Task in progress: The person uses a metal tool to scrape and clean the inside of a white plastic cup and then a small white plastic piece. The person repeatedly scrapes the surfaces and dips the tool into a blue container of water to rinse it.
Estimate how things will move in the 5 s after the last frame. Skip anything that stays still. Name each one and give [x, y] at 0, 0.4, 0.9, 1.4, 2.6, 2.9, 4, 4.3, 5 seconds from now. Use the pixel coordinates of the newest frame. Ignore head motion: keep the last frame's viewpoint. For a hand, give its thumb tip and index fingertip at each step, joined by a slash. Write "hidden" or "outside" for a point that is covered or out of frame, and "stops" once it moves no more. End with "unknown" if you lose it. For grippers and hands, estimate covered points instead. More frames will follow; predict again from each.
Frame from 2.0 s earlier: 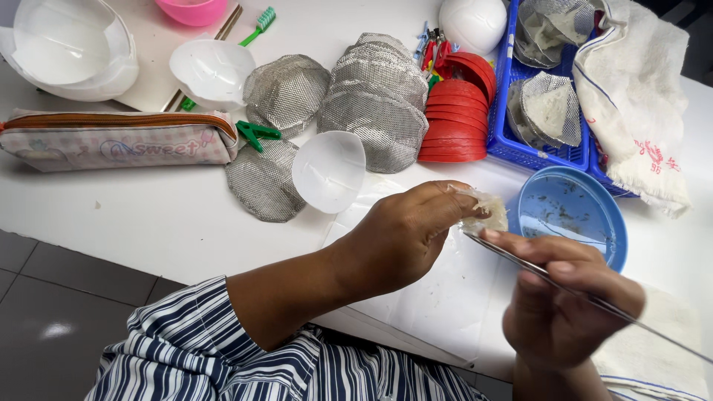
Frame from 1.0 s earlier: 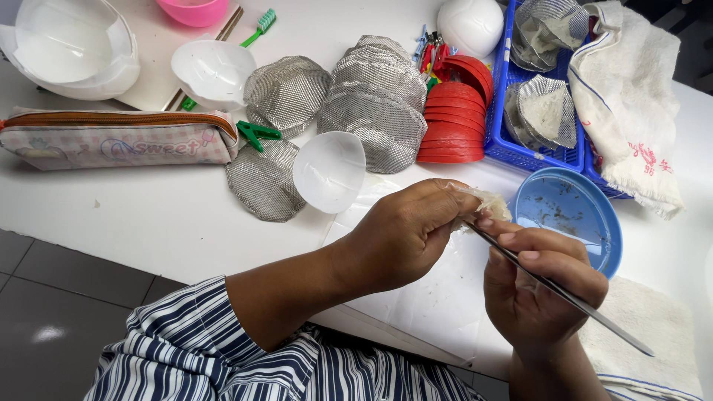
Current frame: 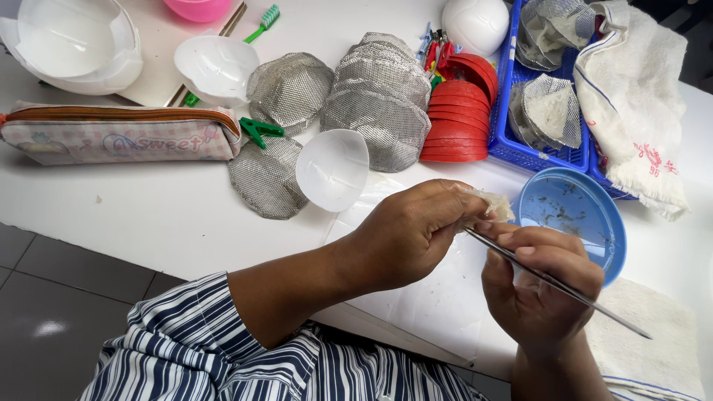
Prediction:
long metal tweezers: [557, 283] [572, 285] [572, 290] [574, 291] [577, 288] [590, 211] [548, 262] [620, 274] [544, 272]
small off-white fibrous piece: [490, 209] [491, 210] [490, 210] [489, 210] [486, 210] [470, 199] [485, 199] stops
left hand: [466, 217]/[487, 206] [454, 216]/[487, 209] [464, 218]/[488, 205] [465, 220]/[488, 207] [465, 222]/[486, 211] [434, 209]/[463, 200] [445, 210]/[485, 196] [435, 205]/[480, 191] [443, 207]/[478, 199]
right hand: [497, 255]/[530, 255] [508, 250]/[548, 259] [505, 254]/[546, 263] [506, 251]/[547, 267] [508, 244]/[549, 258] [578, 222]/[569, 218] [492, 238]/[533, 244] [607, 249]/[657, 289] [487, 246]/[531, 253]

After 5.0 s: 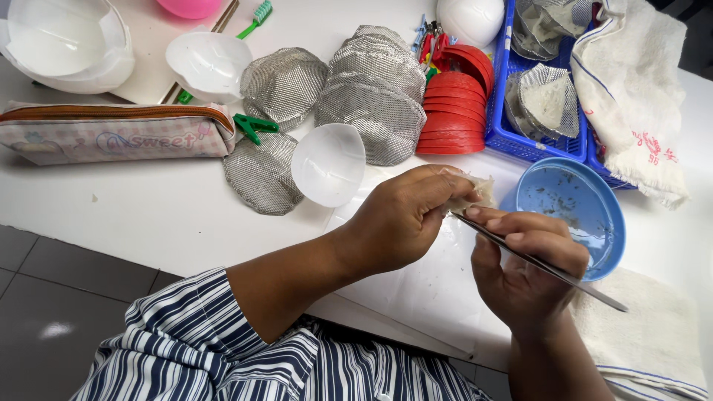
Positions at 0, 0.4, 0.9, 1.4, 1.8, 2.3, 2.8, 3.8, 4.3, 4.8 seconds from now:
long metal tweezers: [539, 263] [536, 262] [538, 266] [539, 269] [530, 270] [540, 273] [664, 201] [535, 267] stops
left hand: [438, 201]/[473, 191] [436, 202]/[474, 194] [441, 202]/[476, 201] [444, 202]/[477, 201] [437, 209]/[477, 196] [442, 210]/[478, 197] [427, 199]/[465, 189] [439, 206]/[483, 197] [436, 210]/[485, 196] [434, 211]/[488, 204]
right hand: [482, 239]/[525, 245] [482, 237]/[521, 244] [487, 237]/[526, 248] [487, 237]/[525, 248] [479, 241]/[511, 248] [486, 246]/[525, 253] [633, 197]/[647, 194] [487, 238]/[524, 248] [487, 236]/[522, 250] [485, 242]/[520, 249]

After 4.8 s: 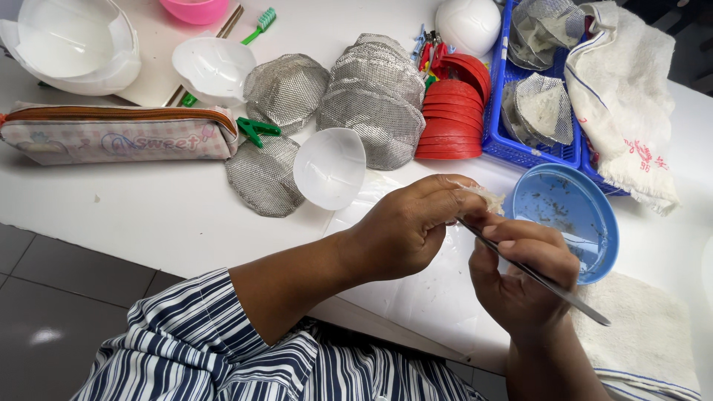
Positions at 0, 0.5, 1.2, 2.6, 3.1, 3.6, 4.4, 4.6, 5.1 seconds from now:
long metal tweezers: [533, 273] [533, 274] [595, 210] [533, 270] [525, 268] [539, 272] [544, 271] [539, 269] [556, 273]
small off-white fibrous piece: [482, 200] [480, 201] [460, 183] [475, 196] [476, 197] [474, 199] stops
left hand: [434, 213]/[487, 206] [438, 213]/[488, 202] [424, 197]/[460, 185] [441, 203]/[477, 201] [442, 204]/[478, 207] [438, 205]/[480, 204] [443, 205]/[480, 203] [448, 206]/[481, 209] [443, 204]/[480, 202]
right hand: [484, 244]/[518, 250] [482, 248]/[517, 253] [585, 216]/[589, 209] [485, 240]/[519, 248] [480, 243]/[511, 247] [490, 244]/[526, 251] [496, 238]/[531, 250] [496, 234]/[527, 248] [504, 233]/[541, 250]

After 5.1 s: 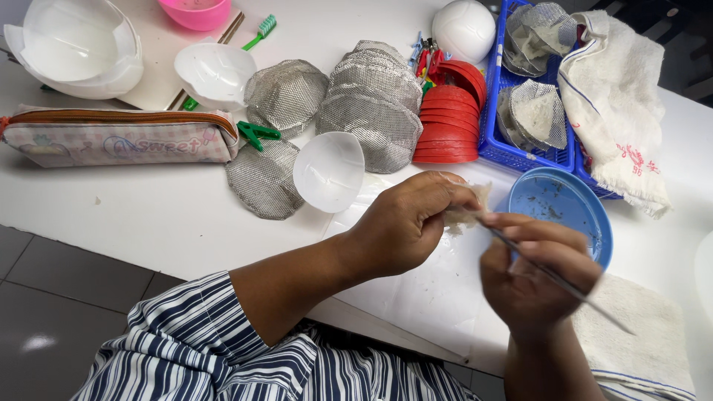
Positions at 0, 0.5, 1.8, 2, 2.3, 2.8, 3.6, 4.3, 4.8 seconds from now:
long metal tweezers: [551, 275] [642, 211] [544, 273] [536, 270] [534, 271] [534, 273] [550, 279] [537, 275] [550, 280]
small off-white fibrous piece: [468, 206] [458, 192] [455, 200] stops
left hand: [442, 208]/[477, 206] [434, 208]/[464, 192] [432, 218]/[470, 198] stops
right hand: [501, 236]/[537, 252] [621, 202]/[641, 197] [493, 235]/[524, 251] [487, 238]/[516, 249] [486, 238]/[514, 250] [482, 243]/[512, 250] [495, 241]/[526, 255] [485, 242]/[518, 252] [492, 243]/[524, 257]

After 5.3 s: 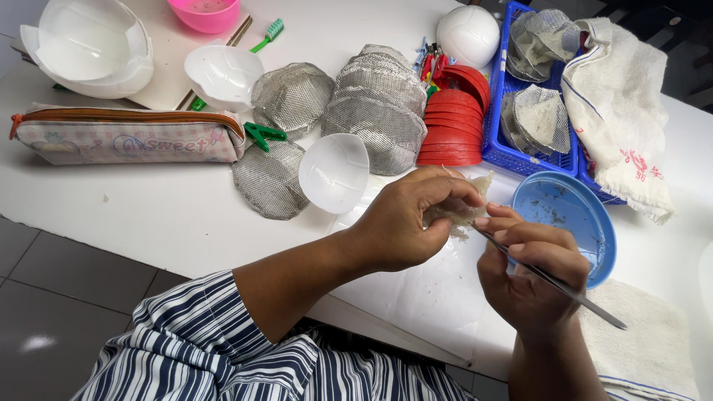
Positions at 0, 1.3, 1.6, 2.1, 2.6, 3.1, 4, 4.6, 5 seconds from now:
long metal tweezers: [548, 277] [544, 276] [548, 279] [547, 276] [553, 282] [553, 283] [547, 280] [557, 284] [636, 215]
right hand: [494, 240]/[524, 253] [490, 243]/[519, 254] [494, 243]/[524, 256] [491, 242]/[522, 253] [496, 246]/[529, 258] [497, 247]/[529, 259] [494, 244]/[524, 257] [501, 239]/[532, 258] [602, 203]/[624, 200]

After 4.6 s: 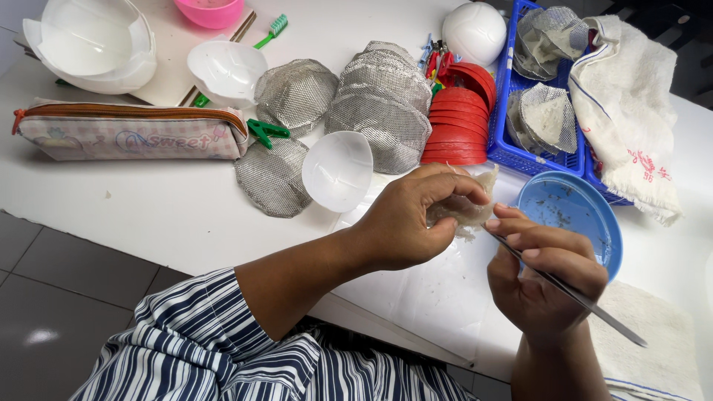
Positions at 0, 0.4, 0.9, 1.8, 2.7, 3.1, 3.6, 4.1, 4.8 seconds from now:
long metal tweezers: [564, 286] [645, 217] [605, 264] [567, 269] [611, 198] [549, 267] [543, 263] [650, 245] [655, 223]
small off-white fibrous piece: [465, 202] [464, 195] [470, 194] [471, 202] [472, 189] [477, 192] [479, 194] [470, 188] [464, 190]
left hand: [442, 221]/[482, 200] [446, 214]/[483, 189] [440, 200]/[480, 185] [447, 211]/[484, 194] [437, 204]/[484, 181] [445, 205]/[490, 189] [448, 208]/[494, 192] [442, 200]/[480, 183] [425, 201]/[474, 182]
right hand: [507, 240]/[538, 259] [610, 204]/[633, 201] [568, 248]/[599, 250] [503, 238]/[550, 246] [589, 207]/[594, 196] [495, 237]/[536, 245] [493, 234]/[531, 241] [603, 214]/[645, 231] [648, 218]/[679, 219]

